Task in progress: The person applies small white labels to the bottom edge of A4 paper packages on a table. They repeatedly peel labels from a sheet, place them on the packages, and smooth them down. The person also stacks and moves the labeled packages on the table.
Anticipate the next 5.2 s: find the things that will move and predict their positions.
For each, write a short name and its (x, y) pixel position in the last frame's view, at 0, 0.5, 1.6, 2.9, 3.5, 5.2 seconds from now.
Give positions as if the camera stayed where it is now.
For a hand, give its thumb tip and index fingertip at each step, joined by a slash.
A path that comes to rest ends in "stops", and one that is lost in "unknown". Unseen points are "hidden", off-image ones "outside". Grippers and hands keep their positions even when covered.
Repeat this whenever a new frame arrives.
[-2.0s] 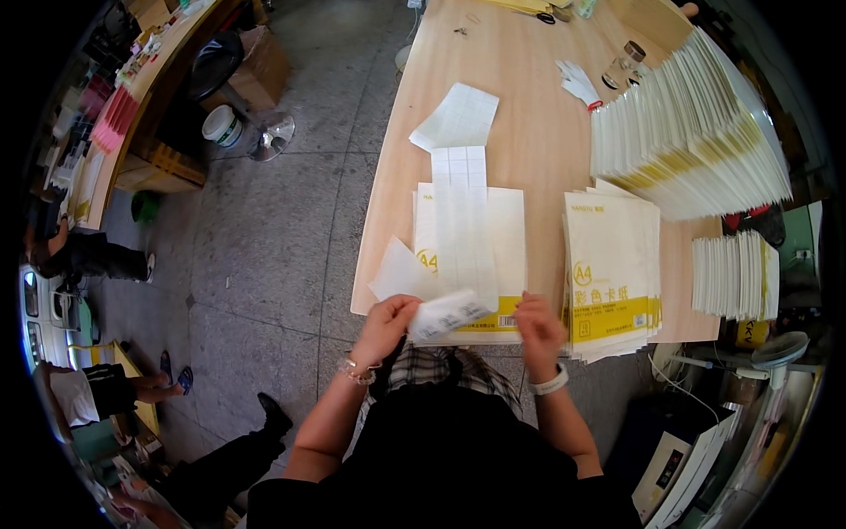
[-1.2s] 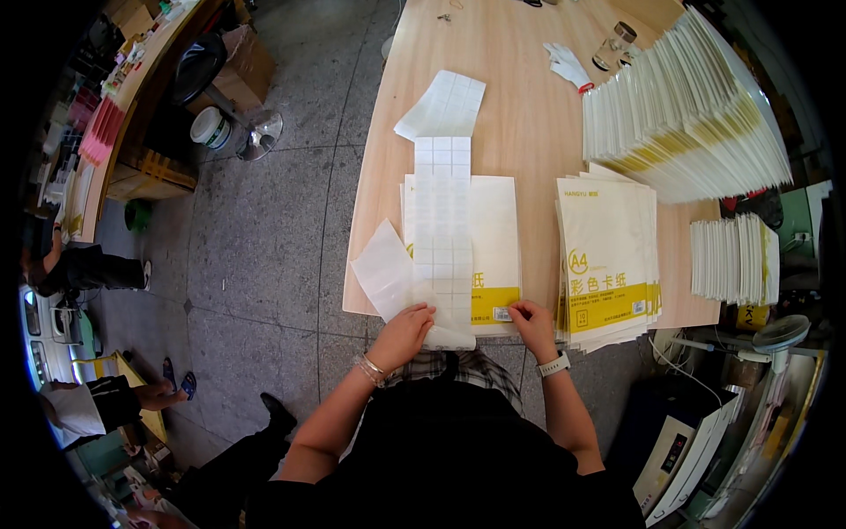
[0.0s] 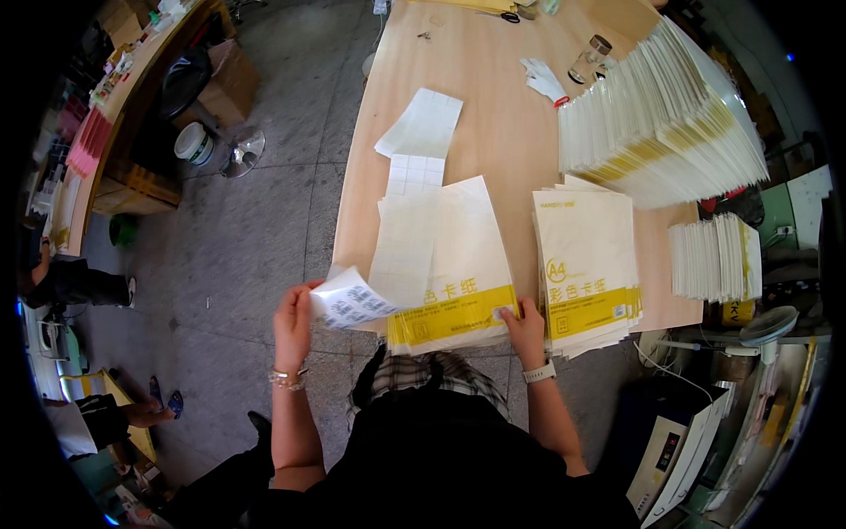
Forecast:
yellow and white A4 paper package: (452, 262) (589, 257) (588, 254) (588, 254) (588, 254) hidden
small white barcode label: (501, 313) (625, 305) (621, 307) (621, 307) (621, 307) hidden
small white barcode label: hidden hidden hidden (488, 321) (488, 318) (621, 314)
left hand: (303, 293)/(315, 289) (338, 299)/(344, 300) (395, 332)/(389, 328) (417, 356)/(412, 350) (413, 353)/(408, 347) (415, 332)/(413, 326)
right hand: (504, 310)/(513, 303) (628, 305)/(636, 296) (441, 321)/(437, 304) (497, 315)/(497, 314) (492, 313)/(503, 309) (443, 327)/(441, 306)

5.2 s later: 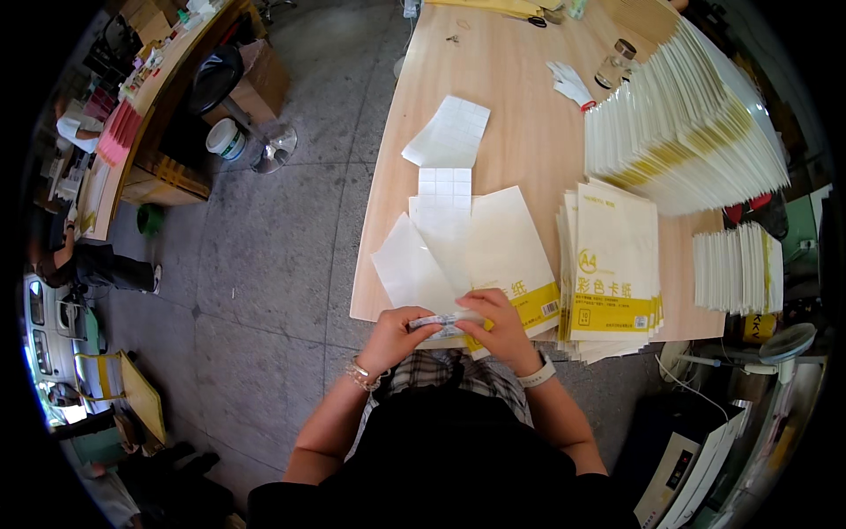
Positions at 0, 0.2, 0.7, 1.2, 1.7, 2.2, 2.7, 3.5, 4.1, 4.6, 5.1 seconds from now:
long white label sheet: (444, 218) (450, 222) (443, 225) (406, 223) (405, 221) (405, 218) (404, 211) (405, 205) (415, 219) (418, 231) (425, 229)
yellow and white A4 paper package: (500, 258) (500, 258) (500, 260) (470, 259) (470, 259) (470, 259) (472, 255) (612, 263) (617, 273) stops
small white barcode label: hidden hidden (554, 328) (504, 323) (503, 321) (503, 321) (509, 312) (647, 318) stops
left hand: (436, 327)/(434, 320) (444, 326)/(447, 324) (461, 337)/(454, 338) (424, 324)/(413, 326) (423, 324)/(413, 326) (419, 324)/(407, 327) (381, 306)/(386, 296) (373, 287)/(373, 285) (425, 303)/(429, 298) (385, 292)/(423, 303) (405, 306)/(428, 309)
right hand: (463, 323)/(462, 302) (471, 323)/(469, 313) (564, 327)/(562, 322) (514, 318)/(514, 318) (512, 318)/(513, 318) (505, 320)/(522, 309) (502, 315)/(521, 307) (645, 315)/(656, 310) (433, 313)/(428, 298) (421, 317)/(416, 303) (430, 322)/(425, 318)

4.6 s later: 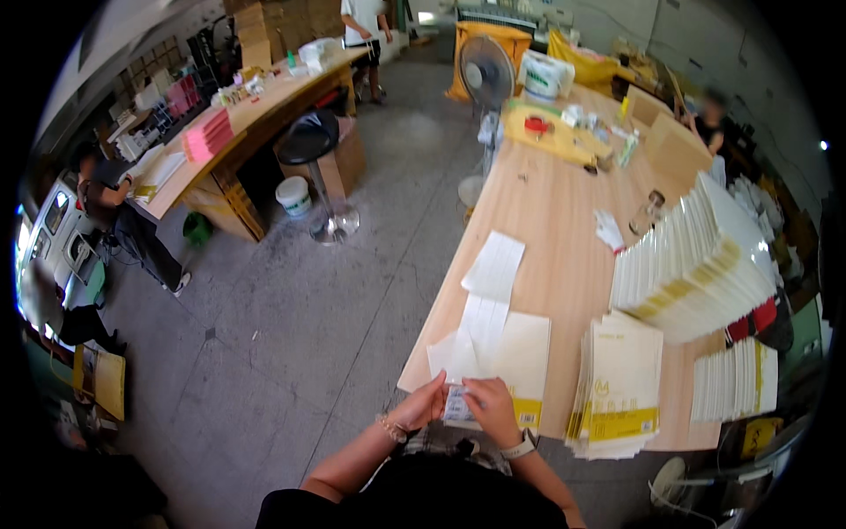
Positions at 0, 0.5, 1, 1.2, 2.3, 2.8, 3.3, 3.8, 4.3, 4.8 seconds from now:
long white label sheet: (480, 331) (486, 331) (484, 335) (484, 335) (483, 335) (490, 330) (472, 312) (495, 317) (495, 328) (493, 326)
yellow and white A4 paper package: (518, 369) (518, 369) (518, 369) (518, 369) (518, 369) (526, 372) (617, 387) (626, 388) stops
small white barcode label: hidden hidden (533, 424) (527, 425) (527, 424) (539, 417) (640, 431) (650, 429) stops
left hand: (440, 373)/(467, 390) (454, 387)/(471, 394) (470, 421)/(470, 421) (470, 424)/(465, 426) (462, 424)/(467, 418) (438, 382)/(445, 387) (436, 368)/(436, 365) (455, 368)/(454, 379) (464, 402)/(464, 392) (467, 404)/(467, 398)
right hand: (466, 398)/(465, 386) (473, 403)/(471, 399) (540, 423)/(540, 422) (533, 424)/(534, 424) (523, 423)/(539, 424) (535, 413)/(545, 412) (641, 426)/(653, 424) (506, 400)/(518, 370) (492, 406)/(496, 389) (498, 407)/(501, 400)

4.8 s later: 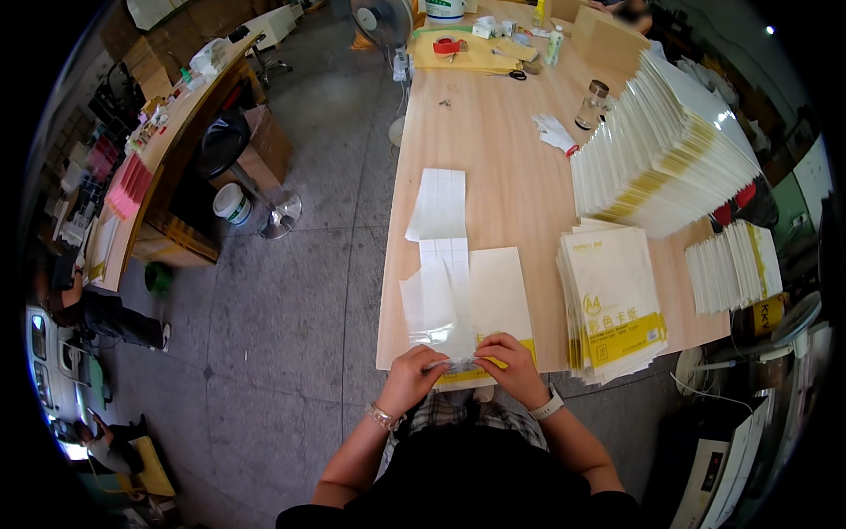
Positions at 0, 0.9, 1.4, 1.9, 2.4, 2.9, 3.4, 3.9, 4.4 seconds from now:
long white label sheet: (446, 275) (454, 290) (450, 293) (449, 293) (449, 294) (450, 292) (441, 281) (429, 273) (449, 281)
yellow and white A4 paper package: (492, 307) (492, 307) (492, 307) (492, 307) (492, 307) (492, 307) (490, 307) (608, 285) (609, 290)
small white barcode label: hidden hidden (521, 364) (521, 363) (521, 362) (521, 361) (525, 360) (652, 329) (639, 333)
left hand: (446, 367)/(444, 360) (461, 378)/(456, 377) (463, 390)/(459, 386) (461, 389)/(457, 386) (459, 390)/(456, 385) (458, 388)/(455, 385) (430, 372)/(428, 368) (427, 361)/(420, 358) (460, 366)/(457, 363)
right hand: (479, 361)/(479, 353) (499, 373)/(500, 368) (527, 362)/(528, 361) unknown

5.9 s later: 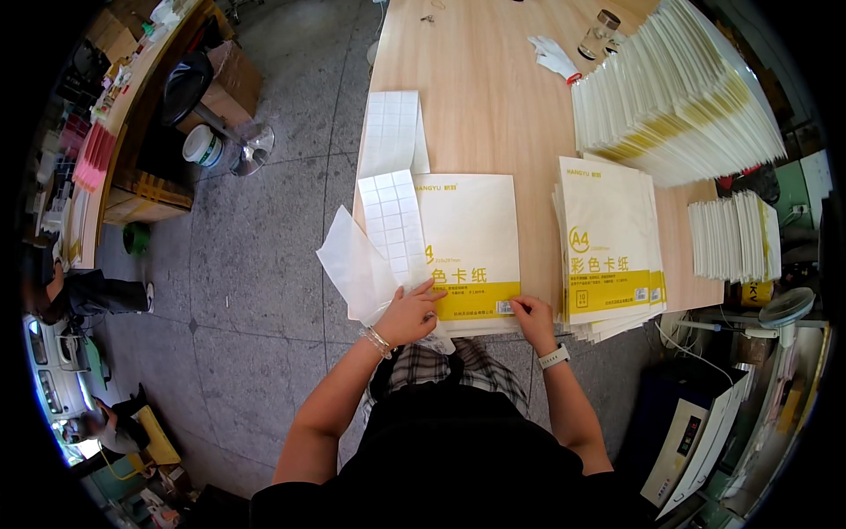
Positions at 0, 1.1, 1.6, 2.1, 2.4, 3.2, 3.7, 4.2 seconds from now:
long white label sheet: (393, 218) (394, 210) (402, 212) (405, 211) (414, 213) (423, 215) (424, 219) (420, 224)
yellow and white A4 paper package: (464, 247) (464, 247) (496, 226) (601, 241) (612, 250) stops
small white barcode label: (505, 307) (504, 308) (543, 297) (642, 289) (650, 296) stops
left hand: (431, 320)/(429, 323) (428, 322)/(426, 319) (409, 302)/(413, 300) (424, 299)/(424, 293) (434, 300)/(442, 297) (432, 308)/(444, 310) (439, 319)/(450, 321) (450, 330)/(448, 328)
right hand: (513, 303)/(513, 301) (499, 307)/(518, 304) (549, 291)/(557, 282) (639, 287)/(650, 276) (469, 305)/(469, 291) (457, 319)/(457, 310) (447, 333)/(447, 333) (516, 312)/(518, 312)

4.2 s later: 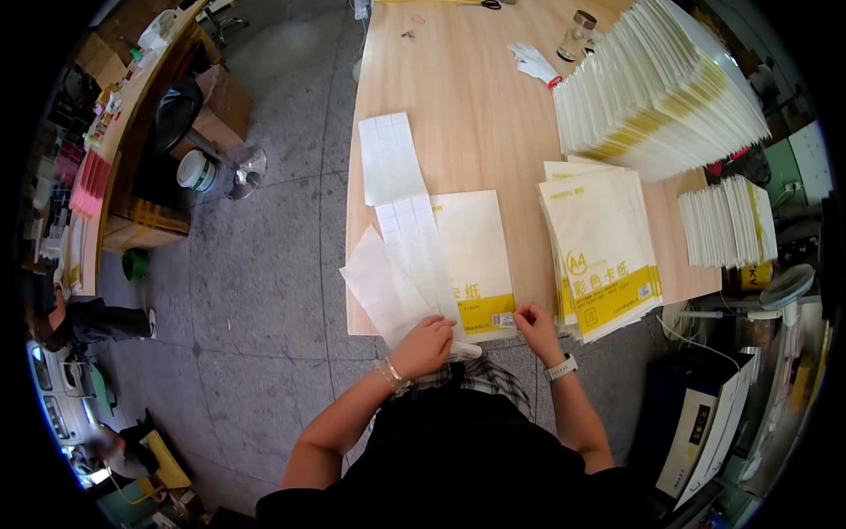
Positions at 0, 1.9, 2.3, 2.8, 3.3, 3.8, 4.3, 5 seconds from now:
long white label sheet: (411, 238) (415, 239) (414, 239) (414, 238) (413, 239) (417, 198) (429, 210) (429, 219)
yellow and white A4 paper package: (469, 261) (469, 261) (469, 261) (469, 261) (469, 261) (518, 223) (607, 238) (578, 264)
loose stack of A4 paper packages: (596, 254) (596, 254) (596, 254) (596, 254) (596, 254) (596, 254) (596, 254) (584, 269)
small white barcode label: (506, 319) (501, 321) (500, 322) (499, 321) (500, 319) (568, 302) (629, 291) (589, 323)
left hand: (448, 340)/(446, 338) (447, 342)/(445, 337) (445, 342)/(445, 337) (444, 343)/(444, 337) (440, 335)/(448, 321) (351, 259)/(355, 256) (473, 304)/(470, 277) (533, 256)/(531, 260)
right hand: (512, 317)/(514, 317) (508, 317)/(512, 318) (504, 318)/(509, 318) (501, 318)/(512, 315) (507, 319)/(517, 315) (577, 306)/(580, 301) (624, 290)/(643, 279) (605, 296)/(591, 285)

